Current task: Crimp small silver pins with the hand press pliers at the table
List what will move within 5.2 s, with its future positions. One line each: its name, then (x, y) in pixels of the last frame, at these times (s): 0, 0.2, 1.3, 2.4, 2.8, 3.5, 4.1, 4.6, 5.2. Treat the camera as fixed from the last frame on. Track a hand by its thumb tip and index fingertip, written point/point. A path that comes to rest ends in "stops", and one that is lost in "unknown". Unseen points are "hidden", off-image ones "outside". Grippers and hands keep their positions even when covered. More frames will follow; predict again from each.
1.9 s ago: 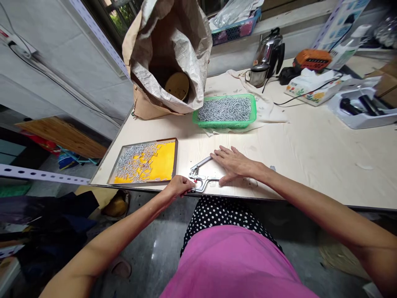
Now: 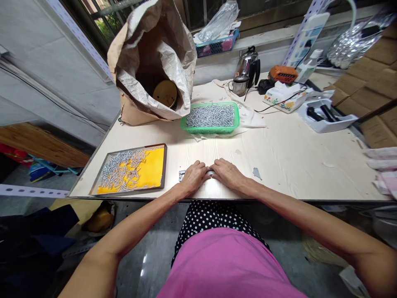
silver hand press pliers: (207, 174) (195, 173) (187, 180) (191, 180) (192, 181) (193, 181) (199, 178) (204, 174) (204, 167)
left hand: (211, 176)/(208, 174) (215, 186)/(215, 173) (136, 172)/(138, 172) (185, 185)/(182, 190) (187, 189)/(181, 195) (189, 189)/(181, 194) (200, 184)/(201, 173) (208, 179)/(205, 171) (208, 173)/(205, 166)
right hand: (212, 174)/(211, 170) (212, 169)/(211, 163) (182, 181)/(180, 185) (204, 185)/(205, 185) (205, 185)/(206, 185) (206, 184)/(200, 163) (206, 181)/(198, 166) (209, 177)/(208, 169) (207, 171)/(209, 165)

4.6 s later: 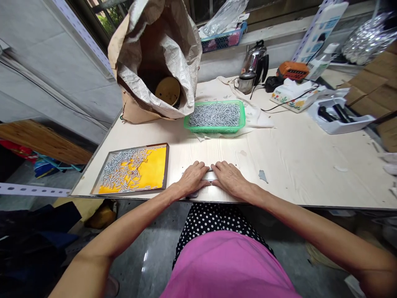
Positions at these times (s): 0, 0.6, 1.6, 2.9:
silver hand press pliers: (208, 176) (207, 168) (192, 175) (192, 175)
left hand: (212, 181)/(209, 172) (211, 175)/(209, 168) (220, 192)/(215, 181) (216, 188)/(217, 176)
right hand: (212, 179)/(211, 171) (210, 173)/(213, 166) (182, 176)/(182, 176) (249, 189)/(246, 179)

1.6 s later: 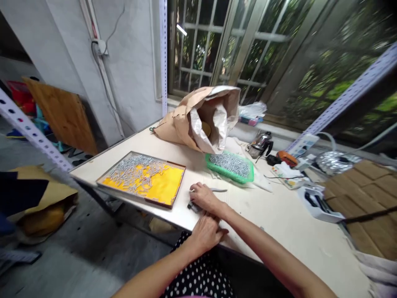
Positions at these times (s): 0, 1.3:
right hand: (192, 201)/(191, 201) (257, 238)/(254, 228)

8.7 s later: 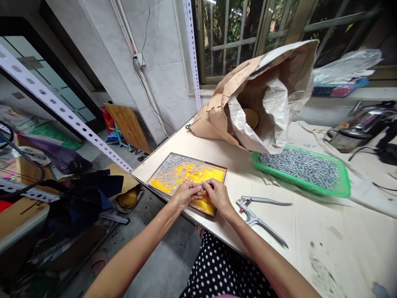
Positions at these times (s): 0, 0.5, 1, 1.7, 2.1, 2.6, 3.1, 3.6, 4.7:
silver hand press pliers: (256, 215) (253, 209) (259, 220) (264, 222) (264, 221) (258, 217) (260, 218) (260, 219) (261, 223)
small silver pin: (202, 186) (231, 206) (249, 225) (253, 230) (256, 230) (260, 232) (256, 231) (252, 231) (251, 233)
left hand: (207, 187)/(202, 188) (233, 207)/(227, 203) (253, 226)/(246, 225) (255, 231)/(251, 233) (265, 260)/(273, 264) (263, 239)/(263, 240) (261, 231)/(249, 234) (254, 232)/(249, 235) (253, 230)/(246, 237)
right hand: (203, 182)/(203, 188) (256, 212)/(252, 209) (282, 232)/(277, 233) (284, 231)/(281, 233) (283, 204)/(276, 207) (273, 197)/(269, 200) (276, 197)/(271, 202) (277, 198)/(273, 203) (284, 237)/(278, 216)

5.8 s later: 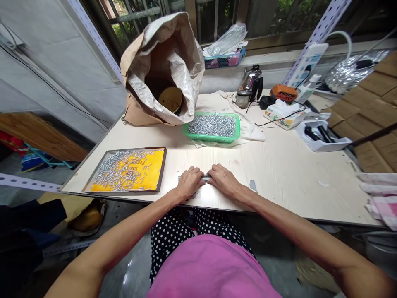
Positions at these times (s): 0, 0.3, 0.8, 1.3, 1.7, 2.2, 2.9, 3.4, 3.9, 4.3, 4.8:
silver hand press pliers: (204, 178) (191, 181) (188, 181) (189, 185) (190, 183) (191, 177) (191, 181) (191, 183) (191, 183) (191, 185) (200, 183)
small silver pin: hidden hidden hidden hidden (167, 172) (166, 175) (182, 187) (182, 190) (182, 191) (181, 192) hidden
left hand: (205, 181)/(203, 178) (214, 200)/(213, 184) (206, 199)/(206, 185) (149, 167)/(150, 170) (163, 172)/(165, 173) (165, 177)/(165, 179) (183, 186)/(181, 190) (183, 189)/(180, 195) (183, 190)/(180, 197) (183, 191)/(179, 199) (202, 190)/(204, 175)
right hand: (209, 180)/(209, 177) (206, 173)/(206, 168) (199, 166)/(200, 167) (199, 167)/(198, 169) (198, 167)/(197, 167) (178, 193)/(180, 193) (201, 183)/(201, 180) (203, 186)/(204, 188) (204, 190)/(200, 163) (204, 189)/(199, 168) (204, 188)/(200, 170)

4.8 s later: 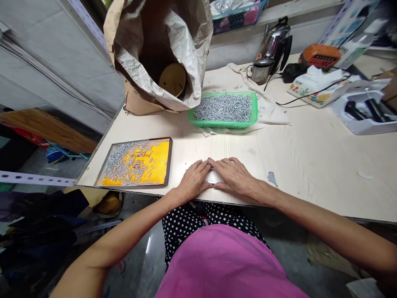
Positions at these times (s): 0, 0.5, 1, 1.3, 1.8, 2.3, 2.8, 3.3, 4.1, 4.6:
silver hand press pliers: (209, 176) (212, 173) (201, 172) (199, 175) (200, 180) (198, 182) (197, 181) stops
left hand: (212, 184)/(214, 167) (217, 176)/(211, 175) (217, 186)/(216, 172) (228, 201)/(225, 181) (228, 202)/(222, 184) (182, 174)/(185, 167) (148, 163)/(151, 165) (147, 165)/(149, 165) (193, 185)/(189, 189) (193, 187)/(188, 193)
right hand: (215, 182)/(209, 161) (214, 175)/(218, 175) (217, 167)/(214, 161) (212, 155)/(212, 155) (188, 187)/(190, 187) (193, 131)/(191, 133) (207, 162)/(205, 161) (211, 184)/(208, 182) (214, 181)/(213, 182) (213, 181)/(214, 182)

